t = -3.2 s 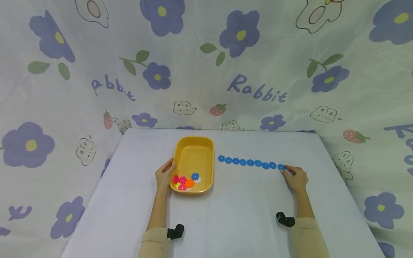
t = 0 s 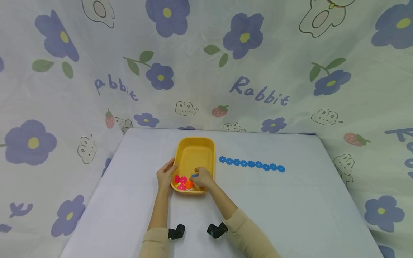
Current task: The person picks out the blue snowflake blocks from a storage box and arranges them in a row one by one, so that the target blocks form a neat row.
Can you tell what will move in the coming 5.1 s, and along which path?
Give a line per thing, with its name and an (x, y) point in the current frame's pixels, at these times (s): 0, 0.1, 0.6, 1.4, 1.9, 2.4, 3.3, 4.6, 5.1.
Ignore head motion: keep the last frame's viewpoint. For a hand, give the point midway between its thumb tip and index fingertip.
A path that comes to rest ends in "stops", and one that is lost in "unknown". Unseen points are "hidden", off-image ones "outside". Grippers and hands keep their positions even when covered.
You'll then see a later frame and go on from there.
blue snowflake block: (195, 176) (194, 176) (184, 176) (183, 170) (184, 168) (185, 162) (187, 165) (185, 162) (184, 162)
pink snowflake block: (183, 180) (183, 180) (179, 173) (187, 160) stops
pink snowflake block: (177, 179) (177, 179) (178, 172) (181, 163) hidden hidden hidden hidden hidden
right hand: (188, 177) (187, 178) (182, 175) (177, 171) (178, 172) (184, 165) (179, 170) (178, 162) (178, 162)

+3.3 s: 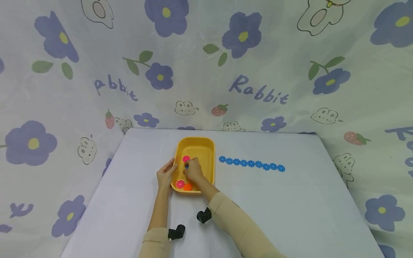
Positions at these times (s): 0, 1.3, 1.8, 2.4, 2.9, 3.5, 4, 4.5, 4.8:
blue snowflake block: (187, 165) (184, 161) (184, 162) (189, 160) (192, 161) (210, 160) (249, 162) (286, 171) (294, 173)
right hand: (179, 170) (178, 162) (178, 162) (183, 160) (185, 161) (204, 162) (244, 163) (283, 173) (292, 174)

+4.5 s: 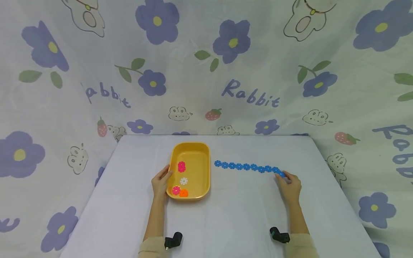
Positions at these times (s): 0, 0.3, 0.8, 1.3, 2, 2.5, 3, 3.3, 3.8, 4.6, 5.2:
yellow plastic storage box: (190, 171) (190, 171) (190, 171) (190, 171) (190, 171) (190, 169) (188, 162) stops
pink snowflake block: (181, 165) (181, 165) (181, 165) (181, 165) (181, 165) (181, 163) (181, 156) stops
pink snowflake block: (181, 169) (181, 169) (181, 169) (181, 169) (181, 169) (182, 167) (181, 161) stops
orange snowflake block: (184, 193) (184, 193) (184, 193) (184, 193) (184, 193) (184, 191) (182, 182) (180, 179) stops
white snowflake block: (184, 181) (184, 181) (184, 181) (184, 181) (184, 181) (184, 179) (183, 171) (182, 169) stops
left hand: (165, 170) (165, 169) (165, 169) (165, 169) (165, 169) (165, 167) (165, 159) stops
right hand: (278, 175) (287, 176) (289, 173) (287, 171) (288, 172) (288, 174) (289, 175) (289, 175) (288, 175) (281, 172) (220, 158)

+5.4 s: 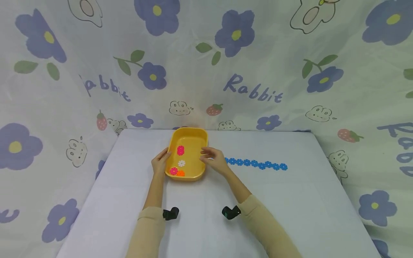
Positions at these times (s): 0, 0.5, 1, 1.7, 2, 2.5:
orange snowflake block: (181, 173) (181, 173) (171, 166) (188, 154) stops
right hand: (197, 155) (173, 167) (167, 166) (185, 155) (178, 162) (166, 167)

